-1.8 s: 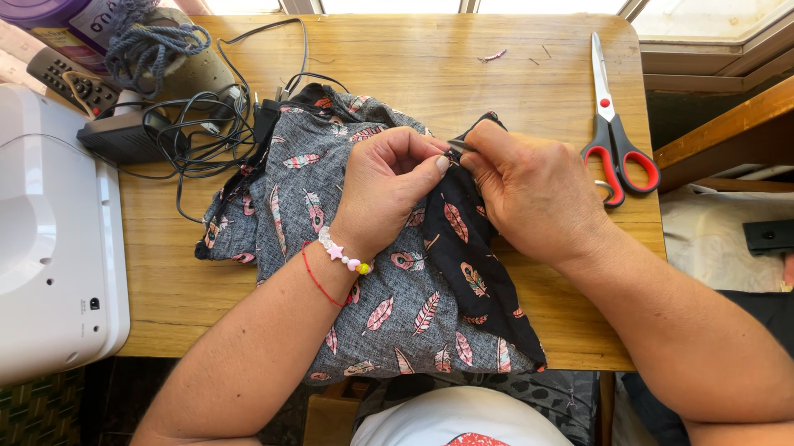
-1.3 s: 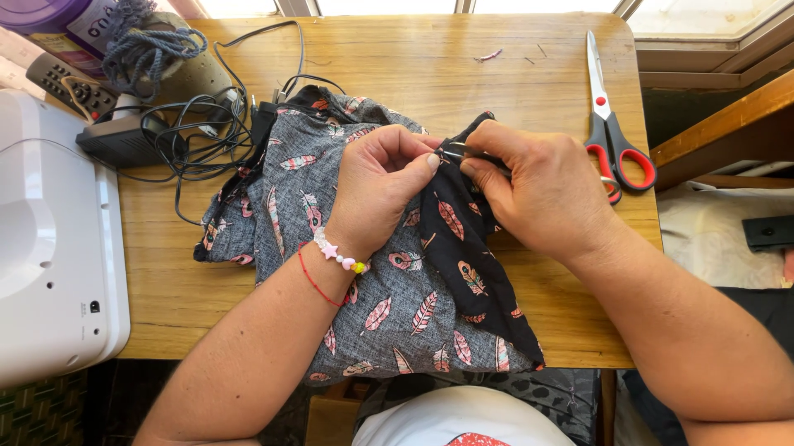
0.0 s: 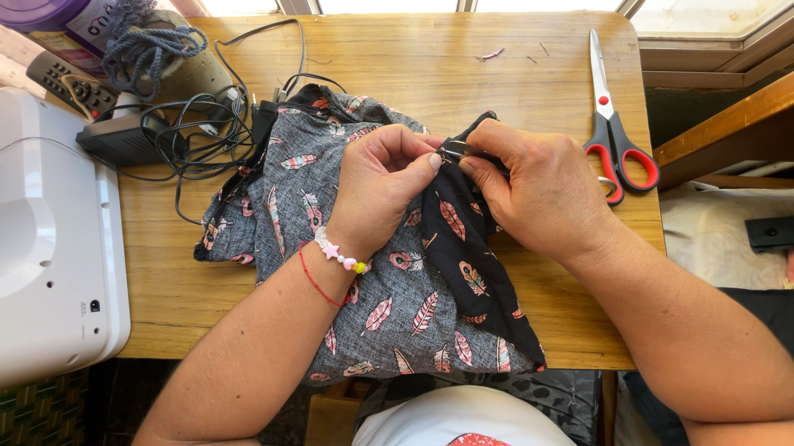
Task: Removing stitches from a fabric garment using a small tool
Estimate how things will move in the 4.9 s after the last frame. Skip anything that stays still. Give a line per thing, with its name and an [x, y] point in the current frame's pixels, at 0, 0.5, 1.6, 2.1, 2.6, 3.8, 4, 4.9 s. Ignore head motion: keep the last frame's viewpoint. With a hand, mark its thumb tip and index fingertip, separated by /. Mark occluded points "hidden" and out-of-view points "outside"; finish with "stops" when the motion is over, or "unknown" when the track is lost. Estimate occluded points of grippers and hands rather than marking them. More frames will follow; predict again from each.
small metal thread snips: [511, 164] [505, 167] [523, 149] [516, 153] [513, 151] [524, 155] [517, 161] [512, 165]
left hand: [440, 160]/[435, 163] [446, 165]/[436, 174] [454, 177]/[459, 180] [460, 172]/[457, 178] [463, 176]/[465, 181] [443, 159]/[440, 154] stops
right hand: [469, 160]/[480, 167] [466, 161]/[479, 171] [486, 162]/[486, 164] [471, 168]/[498, 172] [472, 166]/[470, 162] [482, 144]/[470, 142] [476, 154]/[467, 157] [470, 155]/[461, 158]

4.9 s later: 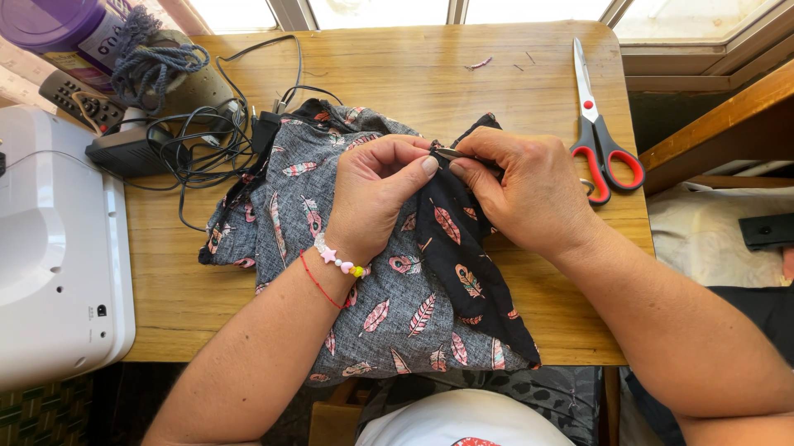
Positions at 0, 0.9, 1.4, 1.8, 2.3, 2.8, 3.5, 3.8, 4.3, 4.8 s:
small metal thread snips: [499, 167] [489, 169] [489, 170] [502, 158] [505, 164] [506, 165] [503, 163] [508, 147] [511, 158] [503, 163]
left hand: [435, 163]/[431, 159] [440, 167]/[434, 162] [441, 168]/[436, 159] [443, 163]/[438, 154] [444, 164]/[441, 156] [442, 164]/[439, 156] [445, 164]/[442, 156] [443, 173]/[442, 162] [448, 183]/[452, 182] [446, 178]/[454, 176]
right hand: [459, 159]/[450, 162] [461, 159]/[456, 166] [462, 159]/[459, 171] [465, 152]/[466, 157] [462, 162]/[465, 165] [460, 165]/[468, 167] [465, 159]/[465, 162] [459, 147]/[459, 131] [467, 174]/[482, 171] [470, 173]/[461, 170]

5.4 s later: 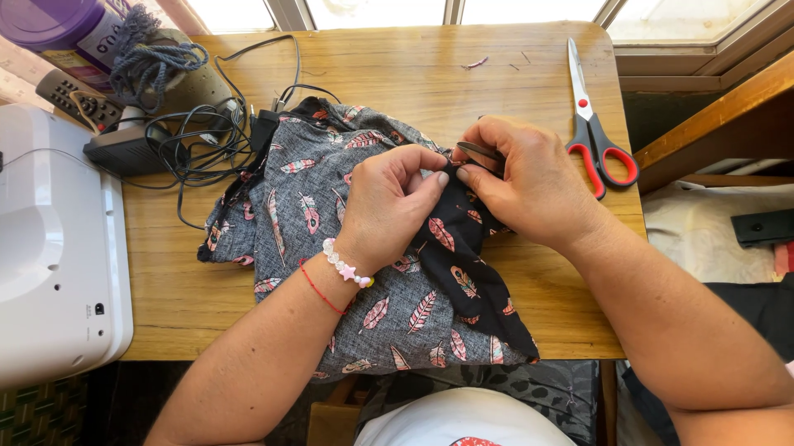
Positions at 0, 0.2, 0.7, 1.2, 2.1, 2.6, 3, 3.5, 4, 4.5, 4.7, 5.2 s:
small metal thread snips: [494, 159] [497, 160] [504, 146] [504, 142] [488, 146] [499, 161] [497, 161] [496, 160] [496, 162] [494, 163] stops
left hand: [443, 177]/[449, 175] [449, 173]/[449, 173] [450, 177]/[449, 177] [453, 183]/[453, 188] [456, 189]/[447, 186] [430, 159]/[424, 159] [432, 160]/[426, 161] [431, 160]/[424, 159] [432, 161]/[426, 160] [436, 162]/[429, 163] [437, 162]/[430, 163] [434, 157]/[427, 164]
right hand: [463, 171]/[465, 165] [448, 171]/[491, 174] [453, 176]/[462, 170] [468, 162]/[467, 163] [452, 168]/[456, 137] [458, 155]/[446, 152] [456, 155]/[443, 153] [461, 152]/[450, 150] [459, 155]/[445, 152] [459, 155]/[447, 153] [455, 154]/[443, 153] [450, 156]/[439, 155]

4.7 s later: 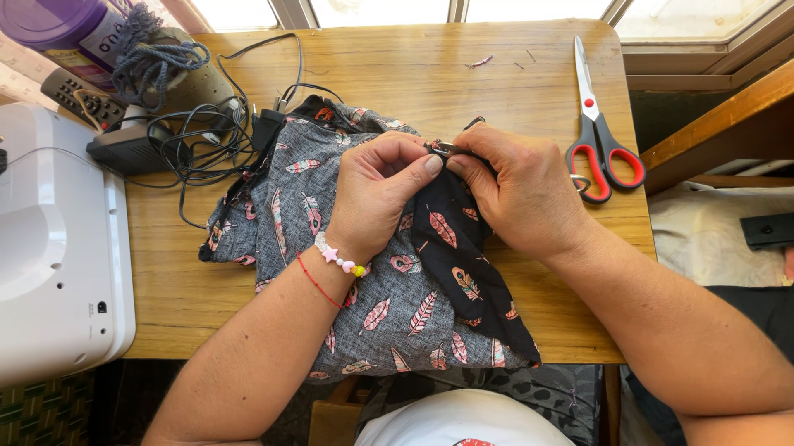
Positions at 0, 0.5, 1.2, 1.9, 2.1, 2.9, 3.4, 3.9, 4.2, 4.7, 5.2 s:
feather-print black and grey garment: [370, 248] [369, 248] [371, 248] [372, 250] [370, 249] [371, 255] [373, 249] [379, 252] [379, 253] [382, 253] [389, 259]
small metal thread snips: [499, 165] [494, 164] [509, 137] [521, 145] [519, 148] [525, 155] [515, 161] [540, 141] [518, 168] [550, 133] [510, 165]
left hand: [441, 162]/[435, 163] [438, 157]/[432, 164] [440, 164]/[436, 166] [442, 166]/[446, 167] [420, 161]/[441, 144] [454, 177]/[458, 193] [436, 177]/[430, 166] [433, 178]/[418, 175] [439, 181]/[435, 170] [377, 150]/[369, 143] [409, 188]/[405, 123]
right hand: [460, 155]/[447, 153] [454, 156]/[443, 156] [478, 134]/[474, 120] [474, 144]/[472, 146] [468, 149]/[470, 153] [460, 178]/[467, 177] [444, 189]/[459, 122] [526, 141]/[501, 135] [461, 182]/[451, 121] [489, 144]/[489, 130] [459, 171]/[452, 160]

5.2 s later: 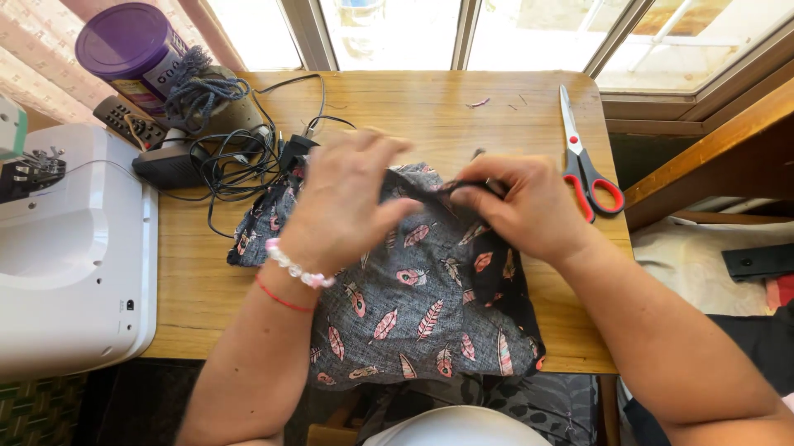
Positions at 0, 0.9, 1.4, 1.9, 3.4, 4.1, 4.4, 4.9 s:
small metal thread snips: [502, 190] [493, 188] [497, 182] [485, 190] [494, 195] stops
left hand: [414, 207]/[413, 152] [440, 201]/[444, 203] [435, 206]/[436, 192] [443, 204]/[450, 201] [431, 192]/[437, 182] stops

